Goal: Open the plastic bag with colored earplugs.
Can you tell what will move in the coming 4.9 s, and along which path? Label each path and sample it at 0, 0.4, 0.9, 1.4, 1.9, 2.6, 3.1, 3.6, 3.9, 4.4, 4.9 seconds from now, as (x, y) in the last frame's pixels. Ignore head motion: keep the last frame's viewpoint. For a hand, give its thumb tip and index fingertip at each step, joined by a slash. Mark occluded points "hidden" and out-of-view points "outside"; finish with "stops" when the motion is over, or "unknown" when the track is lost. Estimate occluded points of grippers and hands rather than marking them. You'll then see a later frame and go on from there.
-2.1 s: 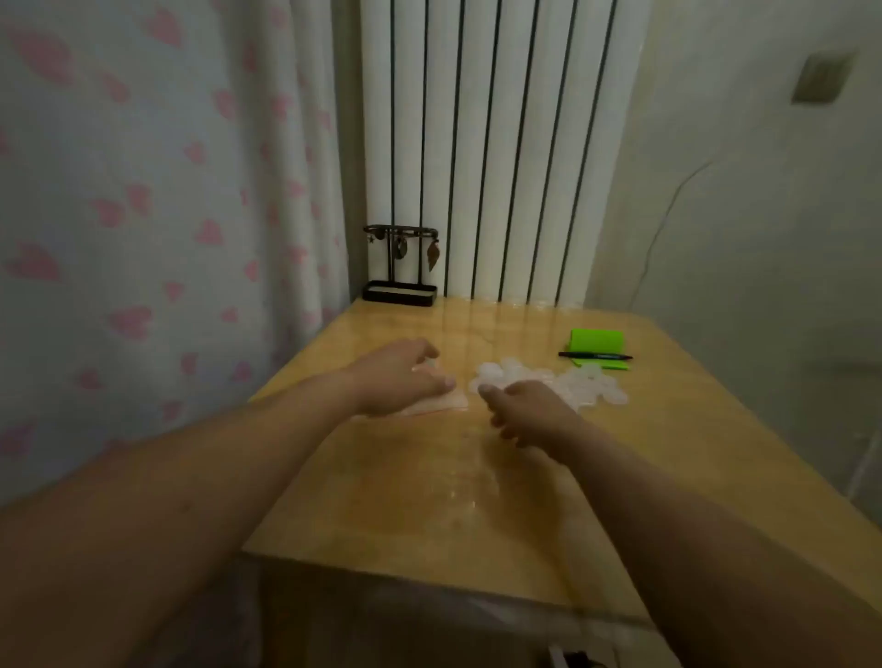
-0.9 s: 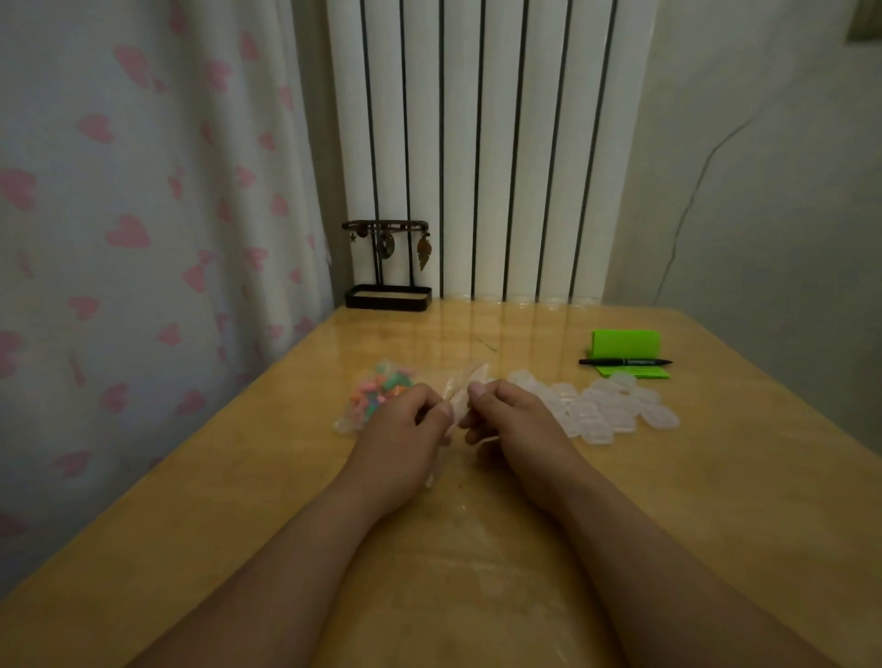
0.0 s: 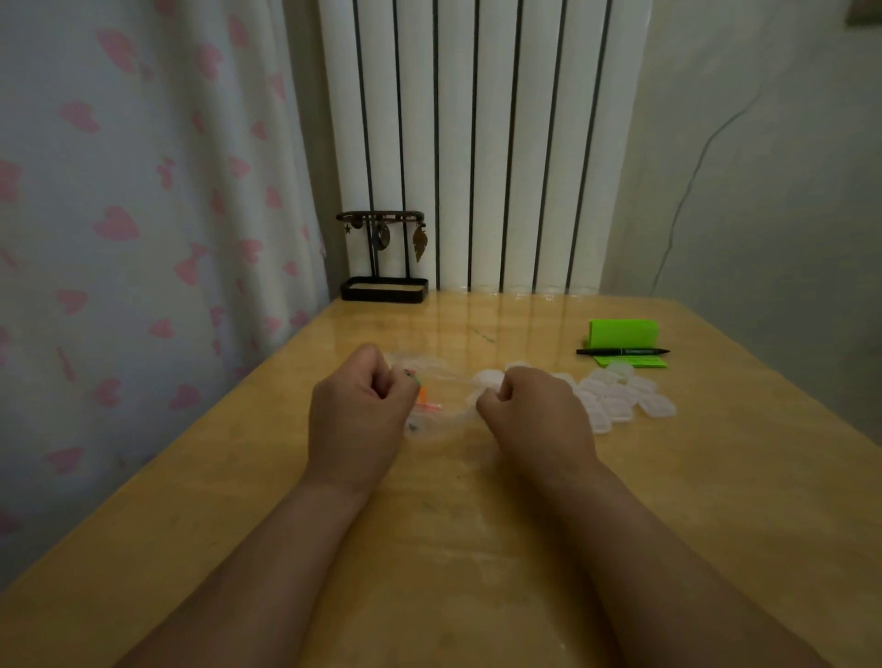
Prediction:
clear plastic zip bag: (438, 399) (434, 413) (417, 411) (417, 414) (412, 378) (419, 384) (428, 402) (428, 403) (419, 400) (398, 388) (407, 387)
bunch of colored earplugs: (420, 401) (429, 415) (403, 403) (398, 416) (385, 376) (390, 388) (409, 402) (412, 404) (407, 400) (400, 401) (411, 405)
left hand: (400, 373)/(381, 403) (406, 350)/(407, 333) (377, 379)/(381, 384) (384, 348)/(391, 367) (364, 331)/(372, 332) (391, 341)/(382, 348) (402, 388)/(402, 385) (400, 370)/(396, 376) (384, 364)/(379, 376) (343, 360)/(342, 371) (341, 360)/(342, 373)
right hand: (490, 393)/(505, 411) (458, 394)/(443, 405) (421, 423)/(411, 393) (456, 417)/(433, 423) (427, 400)/(409, 388) (395, 408)/(407, 379) (386, 413)/(401, 405) (392, 417)/(407, 424) (419, 427)/(419, 417) (435, 398)/(422, 396) (463, 405)/(466, 393)

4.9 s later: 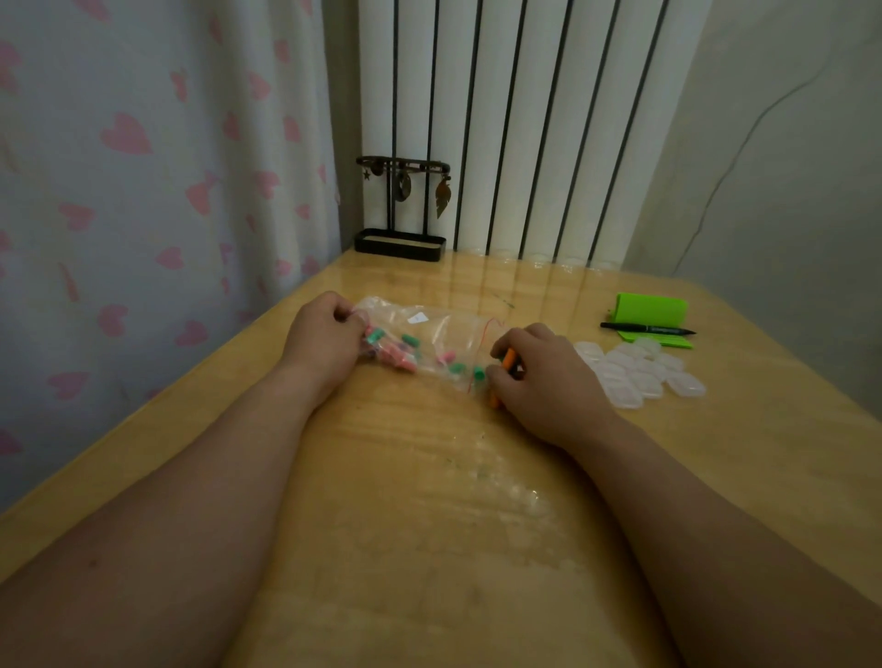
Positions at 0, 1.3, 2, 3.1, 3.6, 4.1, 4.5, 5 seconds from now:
clear plastic zip bag: (427, 343) (423, 339) (419, 337) (436, 348) (447, 340) (453, 345) (450, 345) (445, 345)
bunch of colored earplugs: (434, 361) (404, 350) (401, 348) (424, 354) (430, 353) (436, 352) (432, 351) (436, 360)
left hand: (360, 309)/(360, 322) (360, 309)/(360, 319) (390, 308)/(395, 317) (414, 316)/(411, 319) (404, 331)/(405, 333) (410, 333)/(410, 323) (409, 327)/(407, 320) (397, 311)/(388, 316)
right hand: (488, 365)/(492, 354) (494, 360)/(487, 360) (421, 349)/(413, 359) (419, 365)/(422, 356) unknown

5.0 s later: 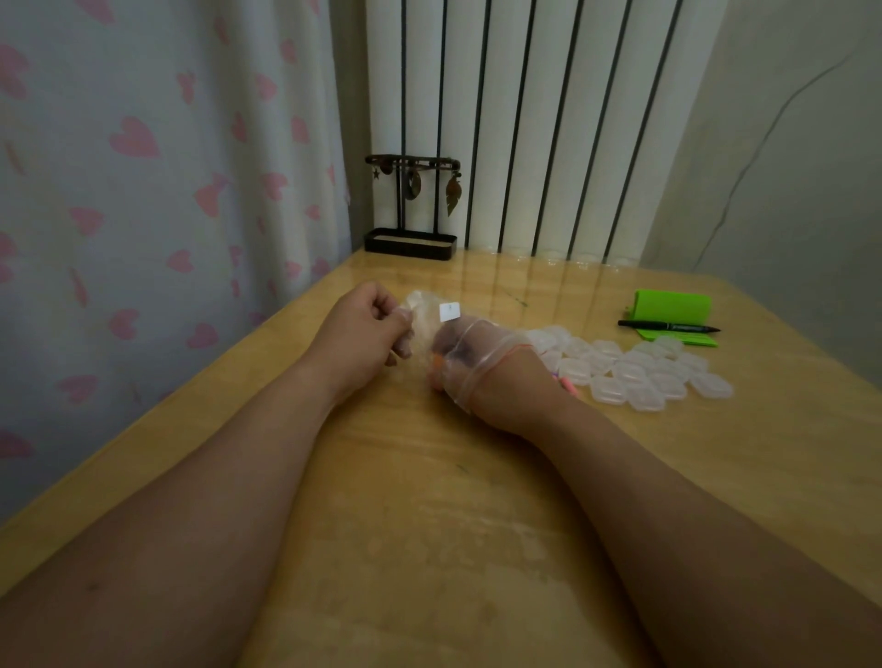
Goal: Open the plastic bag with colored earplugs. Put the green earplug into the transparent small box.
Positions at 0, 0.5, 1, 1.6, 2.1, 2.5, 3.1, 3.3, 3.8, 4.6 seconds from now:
clear plastic zip bag: (455, 346) (441, 347) (441, 348) (437, 348) (422, 344) (410, 341) (411, 346) (425, 344) stops
bunch of colored earplugs: (446, 361) (445, 364) (436, 371) (447, 371) (457, 358) (493, 351) (482, 394) (485, 403) (633, 424) (633, 424)
left hand: (406, 311)/(397, 316) (391, 319)/(384, 320) (397, 314)/(393, 331) (395, 312)/(393, 329) (365, 310)/(367, 325) (340, 310)/(343, 323) (350, 316)/(336, 299) (370, 316)/(352, 286) (389, 308)/(360, 286) (345, 269)/(339, 251)
right hand: (432, 370)/(432, 356) (433, 368)/(431, 371) (427, 376)/(424, 376) (438, 366)/(445, 376) (447, 354)/(451, 367) (480, 335)/(491, 352) (452, 361)/(470, 362) (486, 328)/(482, 349) (522, 299)/(514, 329) (644, 256)/(622, 290)

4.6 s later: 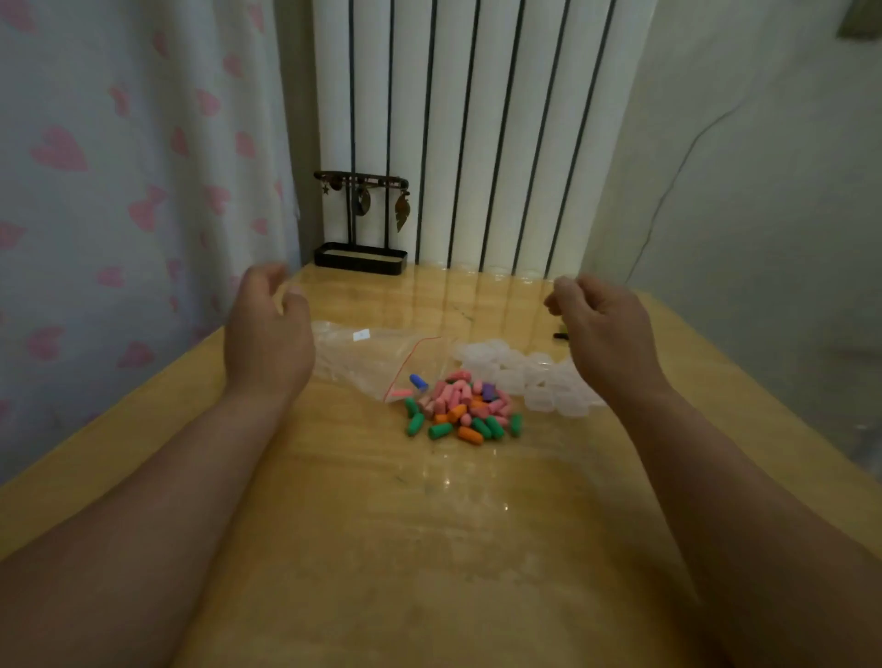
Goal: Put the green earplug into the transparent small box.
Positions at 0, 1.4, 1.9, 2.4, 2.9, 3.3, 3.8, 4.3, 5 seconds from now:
small transparent hinged box: hidden (548, 366) (538, 359) (536, 359) (535, 370) (533, 359) (538, 367) (537, 365) (472, 352)
left hand: (288, 287)/(283, 269) (556, 367)/(552, 336) (559, 365)/(537, 331) (546, 365)/(533, 335) (535, 358)/(532, 317) (545, 355)/(535, 334) (550, 366)/(542, 359) (527, 355)/(528, 346) (468, 316)/(502, 339)
right hand: (566, 278)/(549, 307) (551, 342)/(538, 363) (580, 329)/(555, 346) (556, 353)/(533, 352) (540, 355)/(542, 345) (546, 346)/(536, 340) (544, 348)/(541, 354) (568, 346)/(560, 344) (527, 389)/(531, 391)

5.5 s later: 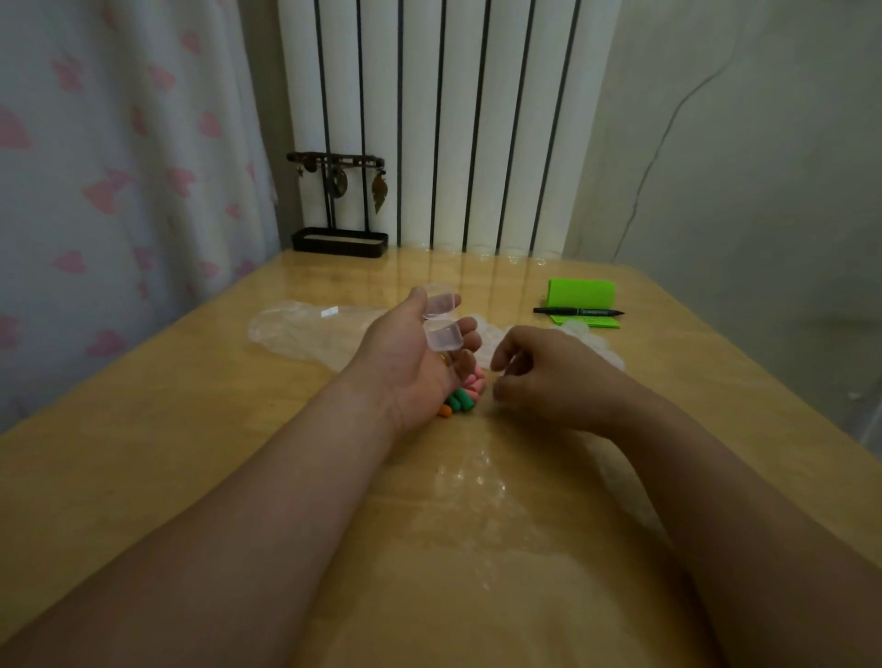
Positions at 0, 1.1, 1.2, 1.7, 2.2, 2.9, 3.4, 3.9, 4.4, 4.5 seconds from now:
small transparent hinged box: (441, 326) (417, 306) (416, 308) (420, 312) (461, 333) (468, 342) (479, 347) (472, 334) (476, 348) (478, 348)
green earplug: hidden (424, 315) (422, 316) (426, 321) (465, 343) (470, 352) (481, 358) (473, 338) (472, 354) (475, 352)
green earplug: (464, 399) (464, 399) (464, 399) (468, 401) (517, 310) (466, 338) (482, 345) (474, 330) (481, 347) (483, 347)
left hand: (420, 293)/(463, 306) (396, 272)/(449, 288) (394, 274)/(443, 287) (403, 276)/(449, 294) (438, 293)/(486, 315) (447, 301)/(506, 320) (457, 300)/(516, 333) (474, 313)/(506, 325) (484, 337)/(502, 331) (488, 339)/(508, 333)
right hand: (497, 384)/(494, 370) (491, 338)/(491, 340) (476, 375)/(475, 365) (467, 405)/(468, 387) (520, 308)/(525, 302) (473, 326)/(477, 326) (508, 292)/(486, 290) (472, 352)/(485, 316) (477, 357)/(479, 307) (476, 360)/(477, 314)

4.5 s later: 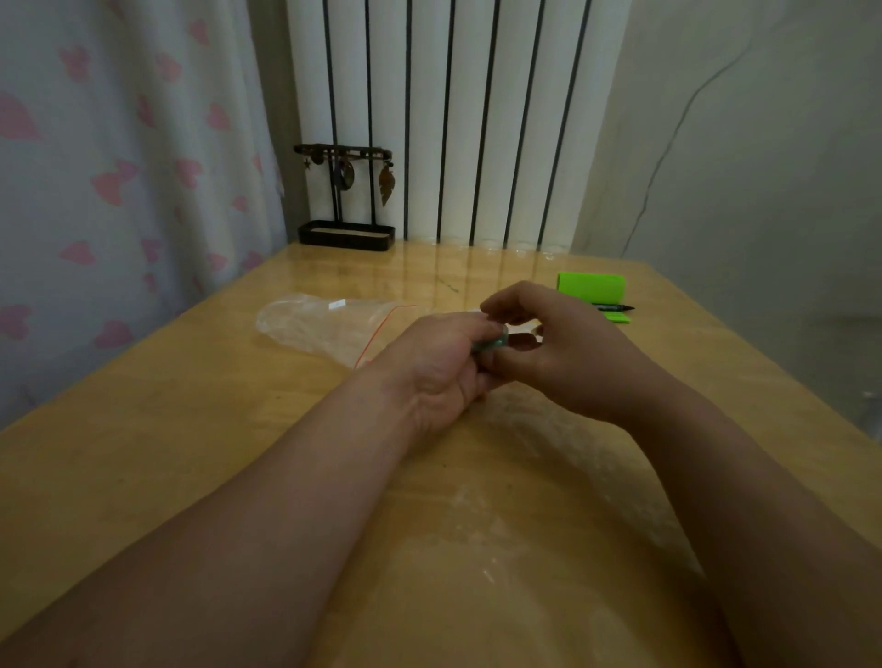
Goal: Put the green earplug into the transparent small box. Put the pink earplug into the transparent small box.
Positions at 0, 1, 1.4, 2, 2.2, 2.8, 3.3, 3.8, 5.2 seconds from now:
small transparent hinged box: (489, 342) (548, 368) stops
green earplug: (485, 346) (547, 369) stops
green earplug: (493, 340) (545, 365) stops
small transparent hinged box: (518, 367) (518, 367) (514, 367) (517, 335) (512, 323) (489, 305) (496, 311) (494, 319) (491, 335)
left hand: (497, 333)/(518, 327) (460, 277)/(470, 285) (461, 284)/(472, 285) (494, 302)/(494, 315) (507, 305)/(508, 326) (490, 292)/(495, 290) (510, 300)/(497, 290) (524, 319)/(519, 306) (483, 295)/(523, 332)
right hand: (486, 354)/(486, 308) (537, 375)/(536, 339) (502, 378)/(509, 350) (506, 337)/(515, 319) (495, 337)/(493, 309) (492, 324)/(485, 285) (509, 308)/(499, 292) (511, 309)/(510, 316) (535, 279)/(514, 285)

